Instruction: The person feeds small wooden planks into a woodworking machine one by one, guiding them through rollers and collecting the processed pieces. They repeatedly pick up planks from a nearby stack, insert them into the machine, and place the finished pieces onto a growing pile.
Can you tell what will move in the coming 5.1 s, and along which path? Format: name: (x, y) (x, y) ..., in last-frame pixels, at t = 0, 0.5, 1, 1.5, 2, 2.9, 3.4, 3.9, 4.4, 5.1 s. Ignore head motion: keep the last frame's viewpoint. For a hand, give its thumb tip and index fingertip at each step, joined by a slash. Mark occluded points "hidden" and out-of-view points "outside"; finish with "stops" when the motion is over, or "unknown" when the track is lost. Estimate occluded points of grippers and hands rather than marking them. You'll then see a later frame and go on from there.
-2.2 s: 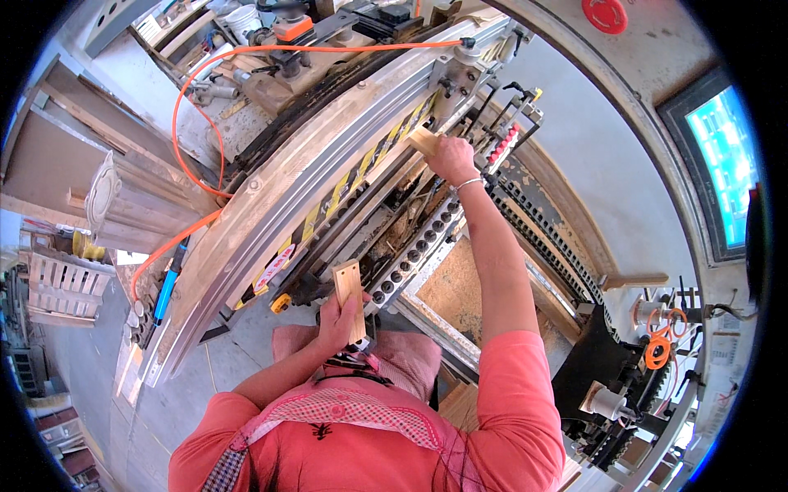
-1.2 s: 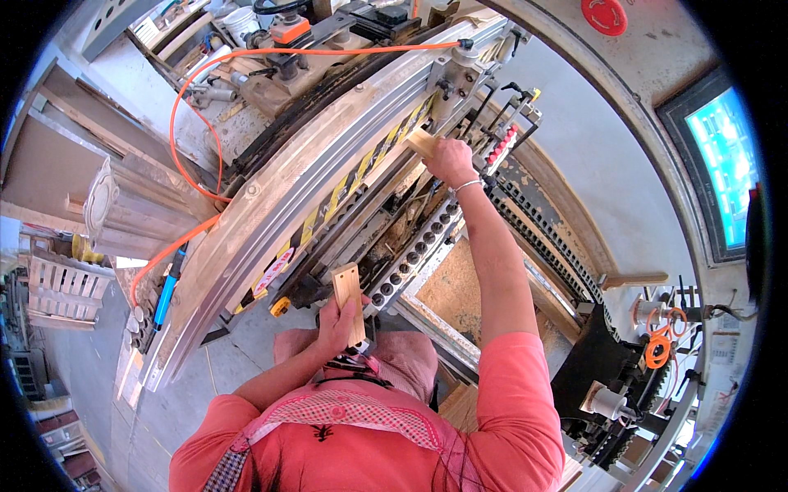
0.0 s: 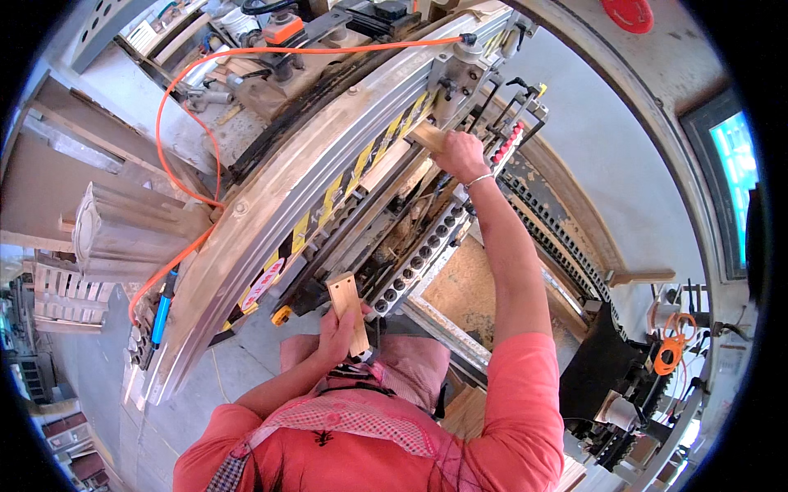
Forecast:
small wooden plank: (348, 314) (346, 314) (295, 357) (209, 310) (226, 242) hidden hidden hidden hidden hidden
small wooden plank: (438, 141) (437, 140) (440, 140) (452, 152) stops
small wooden plank: hidden hidden hidden hidden hidden (410, 461) (410, 461) (410, 459) (423, 478) (497, 457)
left hand: (349, 310)/(361, 305) (348, 309)/(360, 305) (288, 353)/(297, 339) (199, 306)/(204, 303) (221, 240)/(223, 235) (196, 259)/(195, 252) (255, 330)/(256, 315) (279, 330)/(285, 316) (293, 338)/(299, 325) (478, 434)/(486, 411)
right hand: (434, 155)/(450, 147) (437, 152)/(450, 146) (435, 151)/(456, 144) (451, 204)/(464, 184) (472, 364)/(482, 359) (397, 461)/(408, 465) (398, 457)/(406, 462) (397, 453)/(404, 460) (410, 469)/(423, 476) (492, 463)/(498, 467)

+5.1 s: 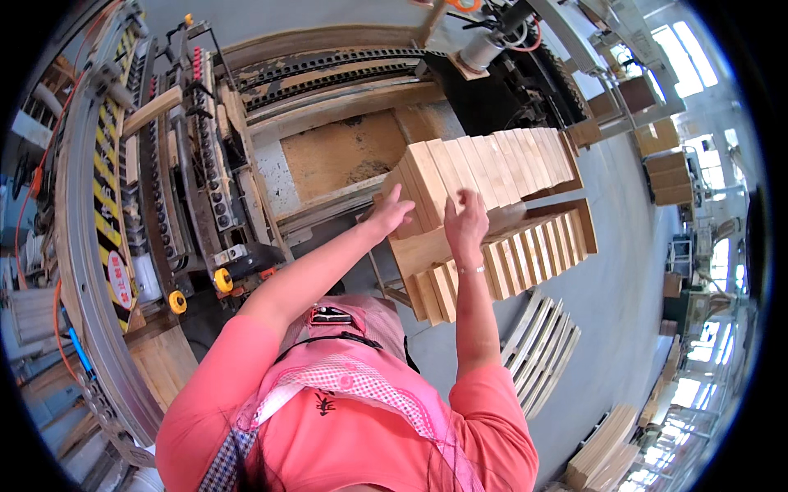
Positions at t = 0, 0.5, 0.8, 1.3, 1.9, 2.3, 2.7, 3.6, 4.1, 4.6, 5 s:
small wooden plank: (153, 109) (153, 109) (153, 109) (153, 109) (153, 109) (153, 109) (153, 109) (153, 109) (190, 186) (206, 218) (203, 221)
small wooden plank: (427, 182) (436, 186) (439, 193) (437, 187) (437, 187) (437, 187) (437, 187) hidden hidden hidden hidden
small wooden plank: (427, 296) (427, 296) (427, 296) (427, 295) (415, 299) (421, 291) (377, 247) (156, 120) (187, 162) (162, 110) (162, 116)
left hand: (412, 202)/(398, 186) (411, 141)/(401, 129) (419, 142)/(414, 139) (397, 146)/(392, 133) (334, 248)/(335, 231) (311, 251)/(313, 233) (291, 231)/(291, 215) (212, 208)/(210, 198) (200, 171)/(193, 167) (200, 211)/(207, 204) (203, 218)/(211, 212)
right hand: (451, 199)/(461, 195) (438, 243)/(441, 245) (442, 238)/(442, 240) (425, 307)/(430, 304) (417, 325)/(423, 330) (415, 303)/(427, 302) (373, 267)/(386, 247) (167, 116)/(168, 104) (198, 157)/(196, 148) (178, 108)/(179, 98) (172, 117)/(174, 102)

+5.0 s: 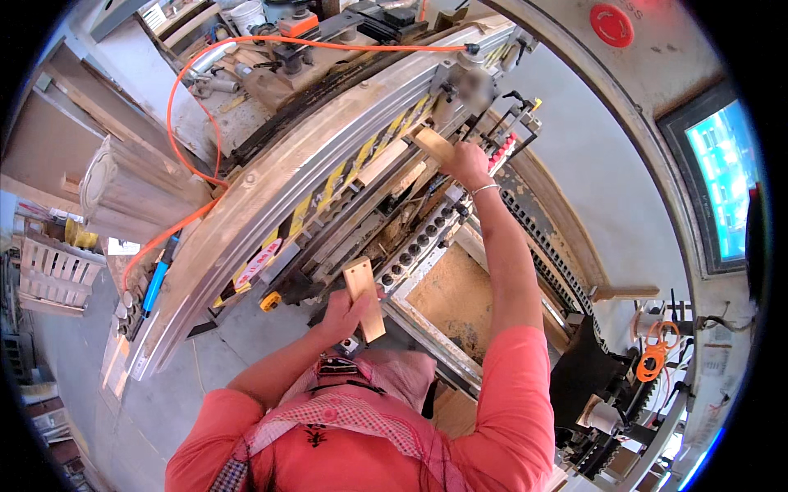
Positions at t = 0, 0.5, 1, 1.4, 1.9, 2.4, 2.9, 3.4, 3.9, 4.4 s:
right hand: (444, 169)/(458, 160) (443, 167)/(460, 162) (438, 164)/(458, 158) (437, 160)/(451, 155) (432, 157)/(449, 150) (431, 156)/(445, 151) (430, 157)/(443, 151) (432, 155)/(448, 148) stops

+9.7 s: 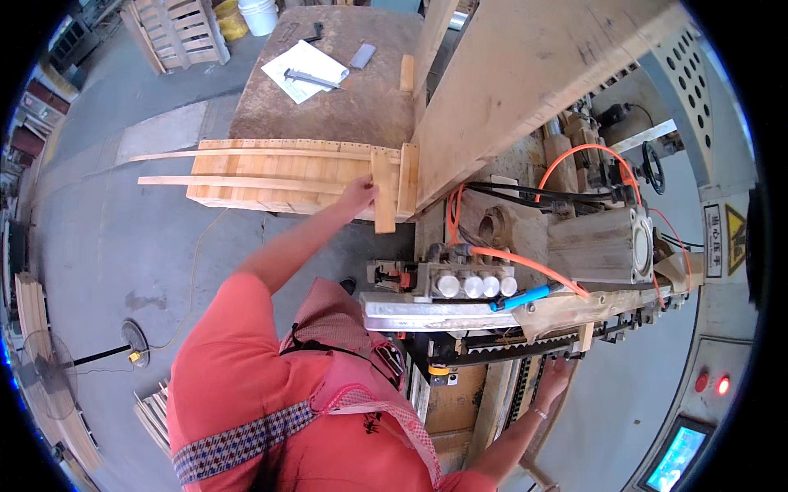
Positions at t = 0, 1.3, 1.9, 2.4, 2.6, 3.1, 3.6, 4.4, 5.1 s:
small wooden plank: (383, 192) (407, 183) (497, 239) (586, 308) (586, 308) (586, 308) (586, 308) (586, 308) (494, 334)
small wooden plank: hidden hidden hidden (338, 447) (335, 444) (338, 427) (488, 418) (584, 306) hidden
left hand: (380, 187)/(383, 188) (412, 150)/(410, 154) (405, 145)/(404, 137) (371, 284)/(378, 277) (378, 308)/(386, 304) (363, 325)/(373, 319) (436, 379)/(444, 378) (488, 365)/(495, 360) (516, 344)/(522, 341)
right hand: (550, 360)/(556, 360) (432, 425)/(439, 424) (403, 425)/(407, 428) (328, 429)/(325, 432) (321, 431)/(319, 439) (328, 417)/(331, 429) (468, 426)/(487, 431) (578, 325)/(583, 326) (567, 349)/(576, 345)

